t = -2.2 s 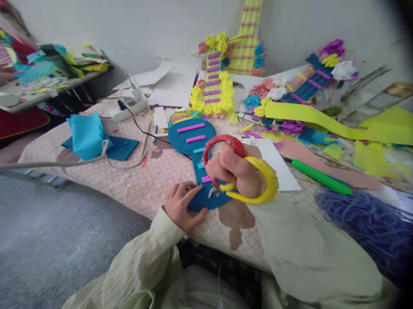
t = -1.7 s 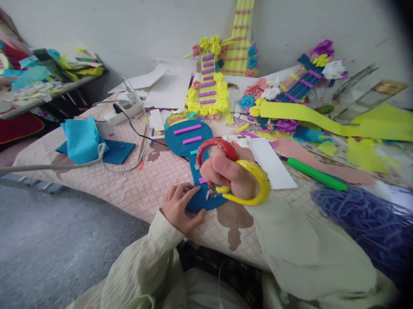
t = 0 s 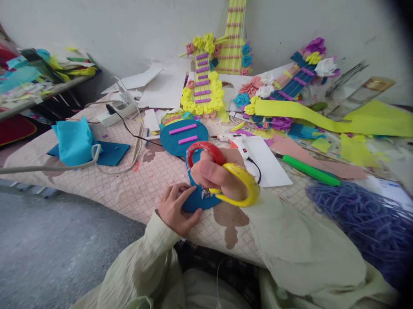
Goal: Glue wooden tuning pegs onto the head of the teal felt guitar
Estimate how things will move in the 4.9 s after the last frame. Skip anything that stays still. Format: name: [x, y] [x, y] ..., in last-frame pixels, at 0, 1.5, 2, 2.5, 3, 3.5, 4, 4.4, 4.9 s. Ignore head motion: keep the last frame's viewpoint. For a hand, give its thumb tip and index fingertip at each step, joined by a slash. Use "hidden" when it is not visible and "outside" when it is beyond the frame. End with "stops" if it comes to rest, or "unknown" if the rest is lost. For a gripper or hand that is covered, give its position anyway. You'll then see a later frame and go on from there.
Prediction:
red and yellow scissors: [217, 177] [256, 167] [349, 195] [263, 187] [221, 185] [233, 199] hidden [203, 188] [209, 182]
left hand: [198, 209]/[196, 187] [198, 209]/[201, 195] [199, 212]/[200, 197] [215, 233]/[213, 199] [220, 227]/[228, 234] [219, 237]/[224, 249] [198, 214]/[204, 200] [197, 211]/[198, 200] [197, 212]/[197, 199]
right hand: [196, 160]/[215, 177] [266, 93]/[252, 146] unknown

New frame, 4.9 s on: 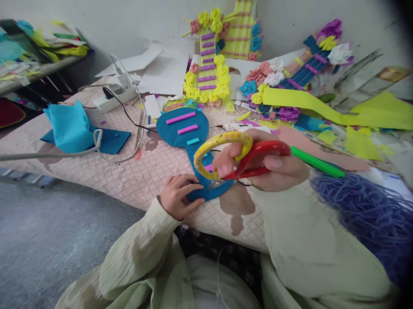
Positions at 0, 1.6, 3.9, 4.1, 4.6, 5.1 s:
teal felt guitar: [194, 146] [194, 146] [208, 132] [221, 124] outside [226, 64]
red and yellow scissors: [235, 163] [228, 169] [333, 147] stops
small wooden peg: hidden hidden hidden hidden [380, 111] [298, 144]
left hand: [203, 200]/[203, 188] [202, 201]/[202, 188] [209, 174]/[206, 163] [225, 178]/[218, 161] [280, 122]/[262, 100] [251, 128]/[238, 114]
right hand: [270, 162]/[237, 156] [257, 177]/[222, 180] [297, 193]/[296, 191] [305, 190]/[302, 192] [370, 123]/[368, 119] [301, 153]/[301, 146]

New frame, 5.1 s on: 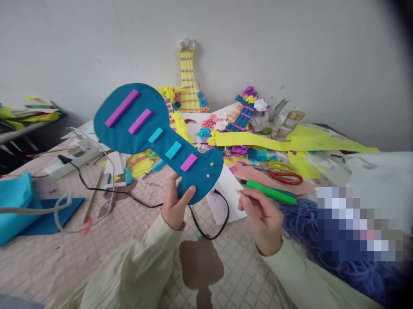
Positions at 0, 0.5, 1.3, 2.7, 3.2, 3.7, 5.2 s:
teal felt guitar: [159, 140] [180, 157] [186, 160] [174, 139] [168, 137] [171, 136] [176, 119]
small wooden peg: [239, 192] [222, 208] [217, 206] [204, 196] hidden hidden hidden
left hand: [194, 185]/[185, 171] [205, 201]/[197, 182] [209, 208]/[201, 186] [195, 197]/[189, 180] [193, 195]/[186, 178] [193, 194]/[186, 177] [190, 187]/[191, 179]
right hand: [244, 201]/[241, 195] [231, 217]/[227, 212] [226, 213]/[220, 210] [205, 200]/[203, 210] [203, 201]/[198, 203] [201, 200]/[196, 203] [198, 185]/[194, 195]

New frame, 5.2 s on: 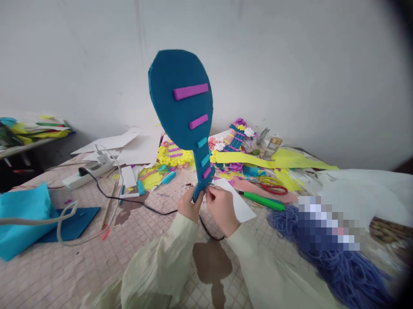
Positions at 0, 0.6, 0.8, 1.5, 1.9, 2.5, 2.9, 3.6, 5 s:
teal felt guitar: [200, 142] [203, 143] [200, 142] [199, 137] [266, 165] [273, 175] [255, 162] [200, 140] [201, 156]
left hand: [202, 193]/[201, 187] [200, 192]/[200, 186] [200, 192]/[199, 186] [199, 188]/[199, 182] [208, 195]/[211, 185] [210, 201]/[213, 188] [209, 199]/[212, 187] [207, 194]/[207, 194] [209, 192]/[205, 191]
right hand: [209, 190]/[206, 199] [206, 192]/[202, 198] [205, 189]/[202, 199] [207, 189]/[202, 185] [212, 191]/[207, 193] [216, 194]/[213, 197] [213, 194]/[211, 202] [215, 194]/[211, 191] [226, 196]/[223, 200]

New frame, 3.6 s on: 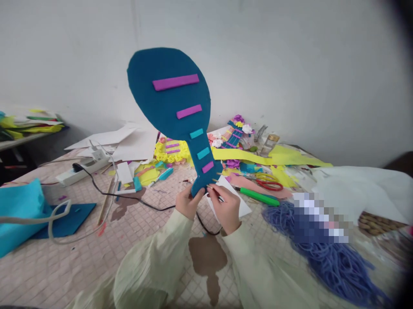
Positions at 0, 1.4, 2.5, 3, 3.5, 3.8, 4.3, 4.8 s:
teal felt guitar: [197, 136] [198, 152] [175, 169] [162, 156] [199, 142] [185, 150] [185, 146] [190, 155]
small wooden peg: [208, 186] [209, 187] [170, 183] [155, 181] [214, 175] [206, 179] [207, 182] [209, 186]
white hot glue gun: hidden hidden [208, 185] [256, 162] [287, 214] [281, 192] [263, 213] [250, 217]
left hand: [204, 190]/[204, 190] [206, 188]/[201, 187] [166, 190]/[168, 187] [155, 188]/[154, 182] [212, 178]/[207, 173] [207, 182]/[200, 177] [204, 182]/[196, 178] [205, 187]/[200, 184]
right hand: [211, 190]/[207, 187] [222, 192]/[219, 196] [206, 185]/[211, 186] [248, 166]/[247, 165] [285, 214]/[273, 219] [271, 189]/[270, 201] [243, 211]/[240, 206] [238, 218]/[235, 215]

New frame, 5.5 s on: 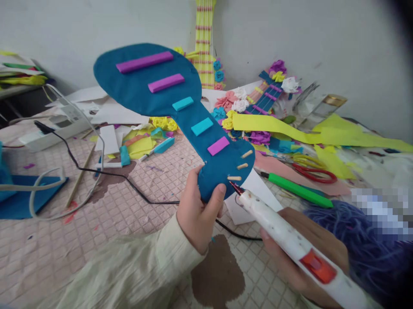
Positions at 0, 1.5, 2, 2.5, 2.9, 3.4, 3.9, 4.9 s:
teal felt guitar: [187, 109] [184, 108] [222, 74] [254, 76] [258, 83] [260, 89] [260, 88] [222, 112]
small wooden peg: [234, 179] [235, 178] [237, 187] [233, 193] [233, 194] [234, 197] [235, 196] [234, 188]
white hot glue gun: [297, 245] [308, 229] [311, 224] [314, 219] [308, 222] stops
left hand: [228, 185]/[212, 170] [226, 182]/[213, 171] [223, 186]/[216, 168] [219, 188]/[220, 171] [219, 190]/[222, 175] [220, 191]/[224, 177] [221, 190]/[224, 177] [222, 184]/[217, 176]
right hand: [266, 238]/[271, 232] [270, 228]/[269, 232] unknown

